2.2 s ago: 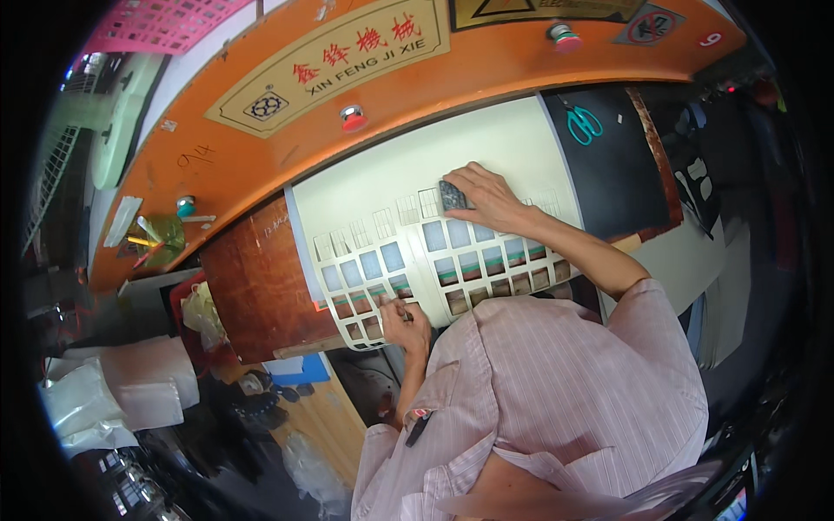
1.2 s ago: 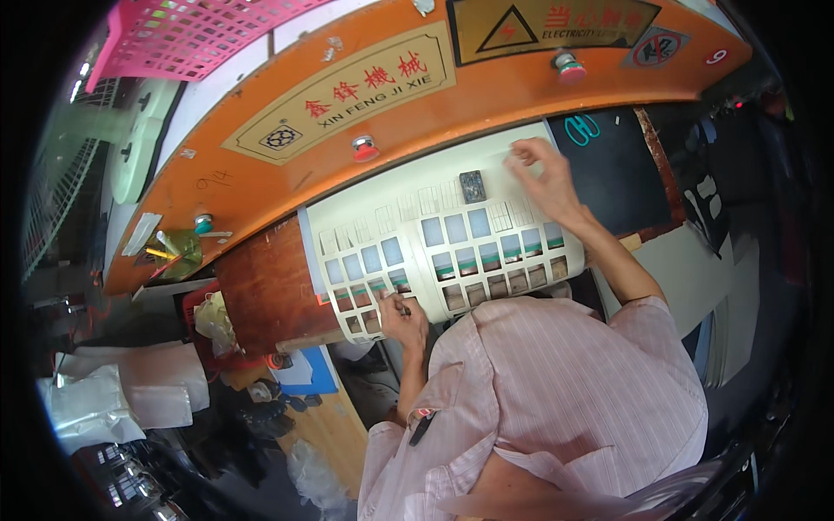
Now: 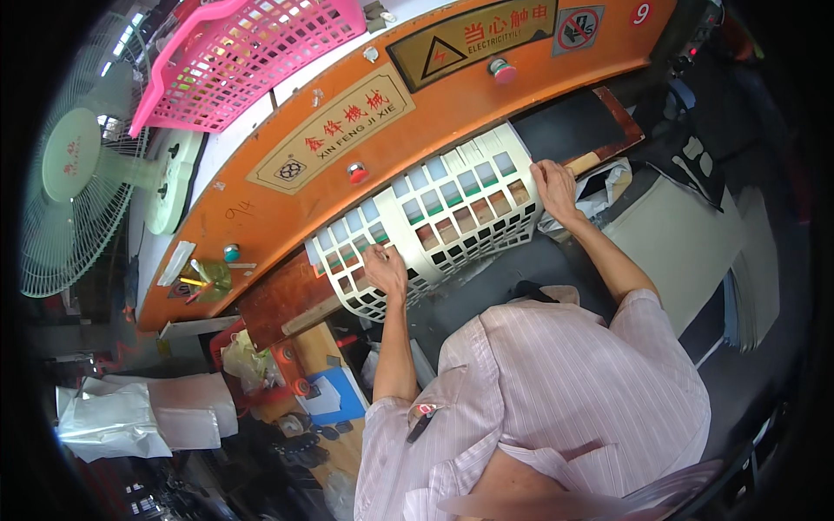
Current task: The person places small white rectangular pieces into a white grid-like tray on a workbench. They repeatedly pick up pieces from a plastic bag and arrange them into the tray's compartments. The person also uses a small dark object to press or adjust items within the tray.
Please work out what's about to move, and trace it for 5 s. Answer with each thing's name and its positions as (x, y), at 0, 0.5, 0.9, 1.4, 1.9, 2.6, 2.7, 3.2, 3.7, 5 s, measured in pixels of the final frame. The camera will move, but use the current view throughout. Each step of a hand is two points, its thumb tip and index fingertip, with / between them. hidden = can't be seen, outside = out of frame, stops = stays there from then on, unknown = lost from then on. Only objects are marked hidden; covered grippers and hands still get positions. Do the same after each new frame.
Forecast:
small dark rectangular cutting die: (420, 155) (420, 155) (428, 139) (439, 156) (435, 141) (435, 141) (435, 141) (435, 141) (448, 160) (443, 147)
cream sheet with grid of cutouts: (417, 208) (413, 208) (420, 234) (418, 223) (409, 203) (415, 201) (414, 206) (418, 199) (416, 219) (417, 209)
reddish-brown wooden sliding board: (280, 302) (281, 288) (287, 291) (287, 291) (282, 294) (280, 298) (281, 301) (282, 289) (286, 263) (300, 275)
left hand: (386, 250)/(383, 253) (395, 278)/(394, 276) (406, 300)/(405, 296) (401, 290)/(400, 287) (391, 268)/(390, 268) (382, 251)/(380, 253) (383, 251)/(380, 253) (387, 266)/(382, 267) (398, 294)/(396, 292) (380, 261)/(381, 266)
right hand: (535, 167)/(539, 172) (437, 172)/(434, 146) (434, 154)/(436, 145) (450, 177)/(438, 155) (470, 93)/(475, 94) (525, 160)/(532, 161) (523, 166)/(531, 168) (482, 164)/(489, 144) (451, 176)/(446, 155) (443, 87)/(450, 91)

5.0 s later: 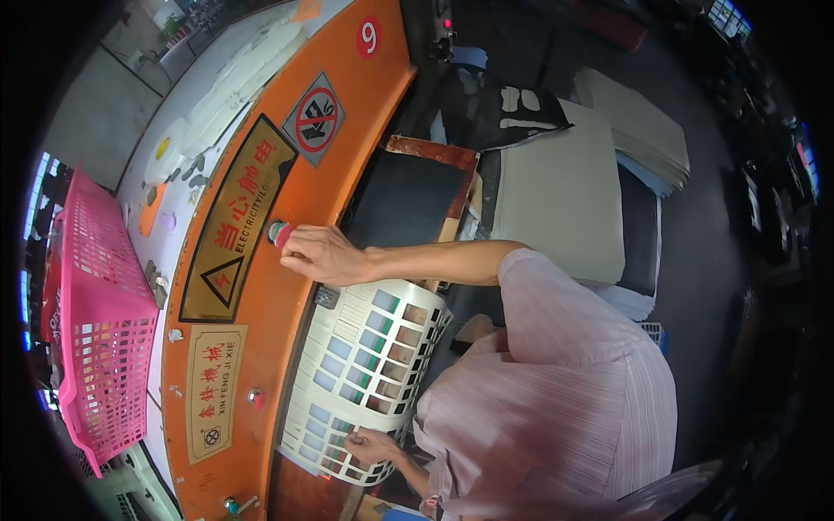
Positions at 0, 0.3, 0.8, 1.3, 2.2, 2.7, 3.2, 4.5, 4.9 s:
small dark rectangular cutting die: (326, 297) (326, 297) (326, 297) (326, 297) (334, 277) (303, 272) hidden (329, 275) (284, 290)
cream sheet with grid of cutouts: (345, 367) (329, 369) (329, 365) (320, 368) (349, 374) (314, 363) (325, 363) (328, 374) (344, 377)
reddish-brown wooden sliding board: (306, 495) (299, 499) (297, 515) (284, 501) (270, 484) (274, 499) (289, 503) (289, 495) (289, 495)
left hand: (355, 435)/(359, 438) (326, 429)/(329, 432) (332, 423)/(331, 427) (353, 436)/(353, 437) (377, 447)/(375, 447) (350, 431)/(349, 432) (332, 425)/(332, 427) (372, 432)/(368, 433) (389, 433)/(382, 434)
right hand: (289, 263)/(299, 260) (327, 269)/(333, 265) (382, 270)/(386, 268) (324, 295)/(308, 274) (341, 289)/(318, 272) (298, 248)/(294, 238) (354, 246)/(355, 241) (340, 287)/(316, 267) (291, 312)/(282, 291)

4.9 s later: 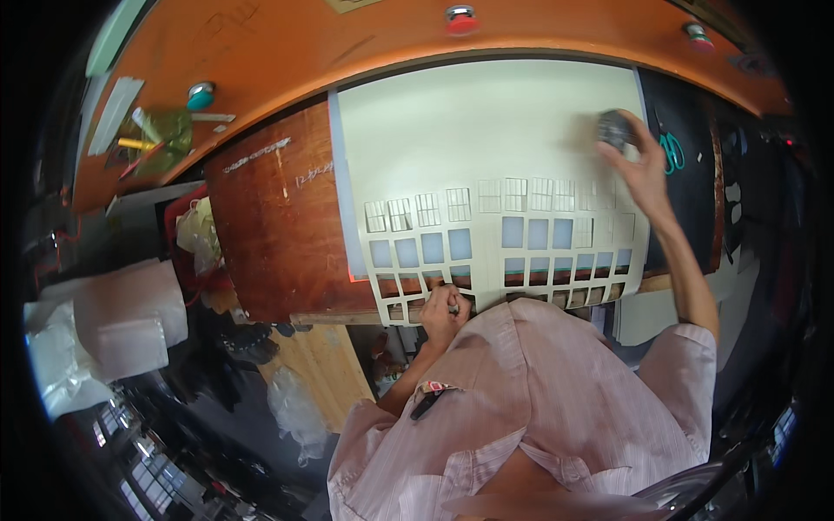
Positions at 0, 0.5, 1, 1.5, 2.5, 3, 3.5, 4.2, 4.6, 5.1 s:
small dark rectangular cutting die: (612, 132) (369, 173) (368, 170) hidden hidden (357, 177) (395, 182) stops
cream sheet with grid of cutouts: (493, 206) (492, 185) (490, 181) (514, 188) (511, 237) (500, 186) (498, 195) (495, 214) (507, 227) (511, 233)
reddish-brown wooden sliding board: (280, 215) (280, 215) (280, 215) (277, 240) (266, 267) (258, 254) (260, 247) (274, 270) (278, 270) (288, 266)
left hand: (457, 295)/(456, 294) (466, 291)/(464, 289) (460, 286)/(459, 284) (455, 268)/(451, 269) (456, 274)/(449, 262) (466, 296)/(464, 297) (469, 308)/(468, 310) (467, 287)/(467, 285) (468, 261)/(464, 259) (469, 256)/(463, 253)
right hand: (590, 153)/(603, 118) (369, 195)/(366, 158) (368, 194)/(367, 150) (732, 204)/(727, 201) (523, 264)/(524, 255) (365, 202)/(356, 158) (401, 203)/(390, 157) (499, 182)/(506, 146) (725, 157)/(726, 145) (573, 241)/(570, 229)

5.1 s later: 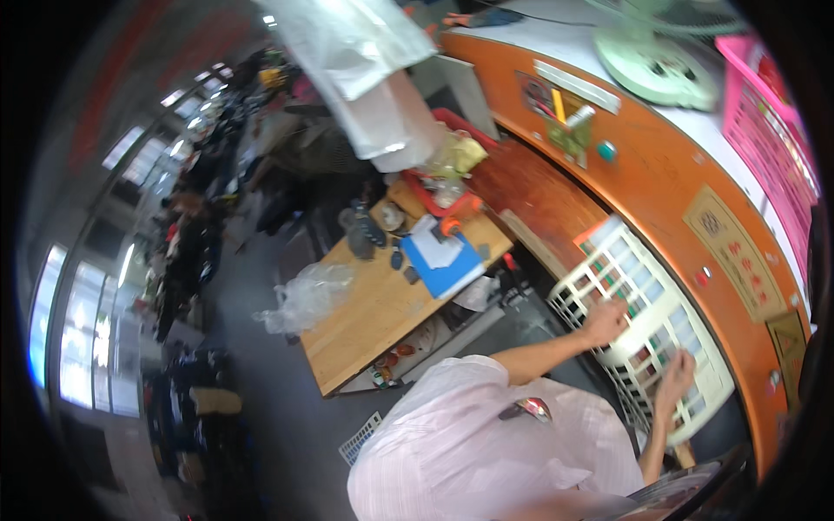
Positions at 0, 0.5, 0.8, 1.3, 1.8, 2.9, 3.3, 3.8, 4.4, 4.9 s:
small dark rectangular cutting die: (650, 231) (650, 231) (650, 231) (662, 239) (656, 246) hidden hidden (652, 245) (658, 266) (675, 255)
cream sheet with grid of cutouts: (654, 323) (661, 313) (657, 309) (644, 313) (651, 312) (663, 323) (657, 323) (650, 313) (638, 320) (658, 309)
reddish-brown wooden sliding board: (541, 206) (541, 201) (546, 194) (547, 192) (547, 192) (547, 192) (546, 194) (557, 190) (575, 187) (559, 189)
left hand: (620, 317)/(619, 313) (611, 324)/(612, 320) (600, 334)/(600, 332) (592, 343)/(593, 342) (595, 336)/(597, 335) (617, 311)/(615, 309) (616, 315)/(614, 311) (595, 335)/(596, 333) (585, 343)/(588, 342) (603, 323)/(601, 324)
right hand: (679, 355)/(679, 351) (665, 325)/(666, 325) (632, 250)/(651, 234) (646, 254)/(658, 239) (639, 260)/(653, 241) (687, 381)/(688, 380) (671, 348)/(671, 348) (637, 254)/(654, 237) (645, 276)/(659, 255) (740, 315)/(741, 315)

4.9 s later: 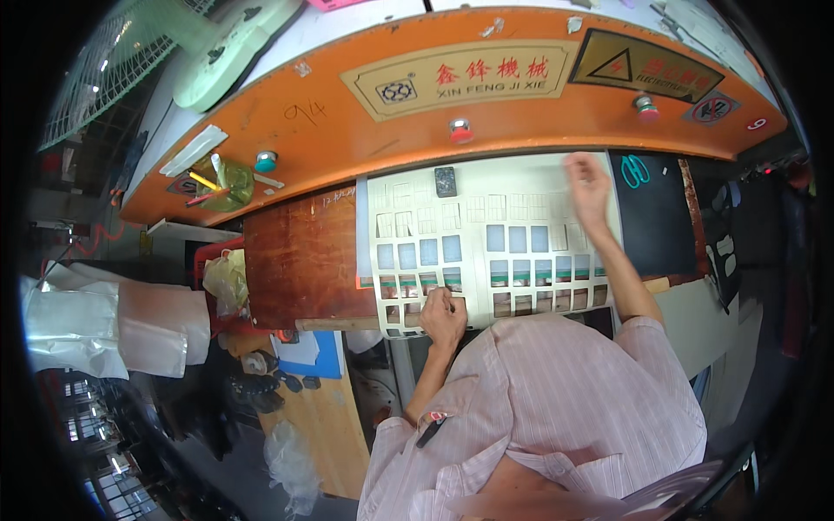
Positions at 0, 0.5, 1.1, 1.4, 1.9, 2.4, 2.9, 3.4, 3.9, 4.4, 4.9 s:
small dark rectangular cutting die: (446, 181) (446, 181) (446, 181) (446, 181) (446, 215) (465, 207) (475, 196) (475, 196) (475, 196) (475, 196) (470, 179)
cream sheet with grid of cutouts: (482, 232) (500, 243) (494, 247) (488, 243) (482, 257) (479, 264) (482, 246) (495, 250) (499, 253) (490, 240) (483, 255)
reddish-brown wooden sliding board: (302, 258) (297, 261) (299, 278) (300, 267) (308, 262) (308, 262) (306, 264) (302, 271) (298, 282) (304, 274) (318, 241)
left hand: (450, 298)/(449, 301) (446, 278)/(442, 279) (448, 274)/(444, 273) (449, 298)/(446, 299) (452, 337)/(453, 338) (453, 340)/(454, 339) (448, 318)/(448, 317) (447, 294)/(445, 295) (449, 290)/(446, 288) (450, 306)/(449, 305) (455, 336)/(455, 336)
right hand: (565, 161)/(565, 158) (676, 236)/(676, 229) (639, 270)/(634, 272) (629, 245)/(636, 241) (443, 228)/(444, 203) (465, 233)/(462, 201) (547, 184)/(552, 171) (676, 206)/(672, 206) (642, 270)/(639, 267) (568, 224)/(575, 211) (471, 199)/(473, 184)

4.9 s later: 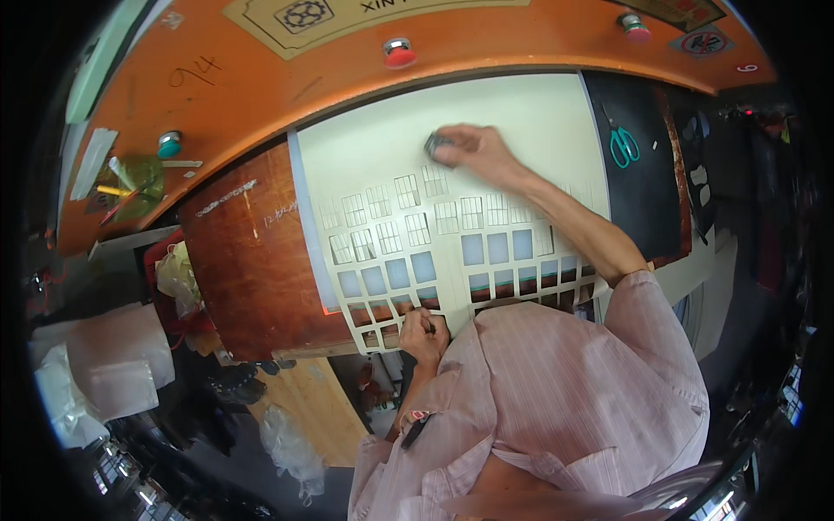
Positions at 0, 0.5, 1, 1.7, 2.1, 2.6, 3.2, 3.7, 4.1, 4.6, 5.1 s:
small dark rectangular cutting die: (439, 147) (466, 175) (478, 172) (478, 172) (478, 172) (478, 172) (501, 165) (496, 162) (530, 181) hidden hidden
cream sheet with grid of cutouts: (453, 219) (450, 217) (463, 209) (477, 218) (467, 241) (454, 210) (454, 224) (448, 213) (467, 205) (468, 212) (470, 248)
reddish-brown wooden sliding board: (254, 258) (254, 258) (250, 290) (244, 304) (248, 288) (245, 259) (248, 256) (248, 256) (243, 255) (233, 253) (240, 257)
left hand: (428, 315)/(428, 316) (425, 313)/(425, 312) (417, 289)/(417, 290) (413, 267)/(410, 267) (416, 268)/(411, 267) (420, 298)/(420, 301) (422, 322)/(424, 321) (415, 305)/(416, 306) (412, 284)/(411, 285) (410, 265)/(405, 266) (414, 266)/(409, 267)
right hand: (439, 164)/(440, 139) (457, 195)/(457, 155) (626, 162)/(627, 156) (644, 253)/(649, 242) (593, 251)/(598, 235) (470, 179)/(480, 135) (489, 189)/(493, 145) (479, 179)/(485, 138) (652, 173)/(654, 166) (647, 257)/(646, 248) (590, 249)/(592, 237)

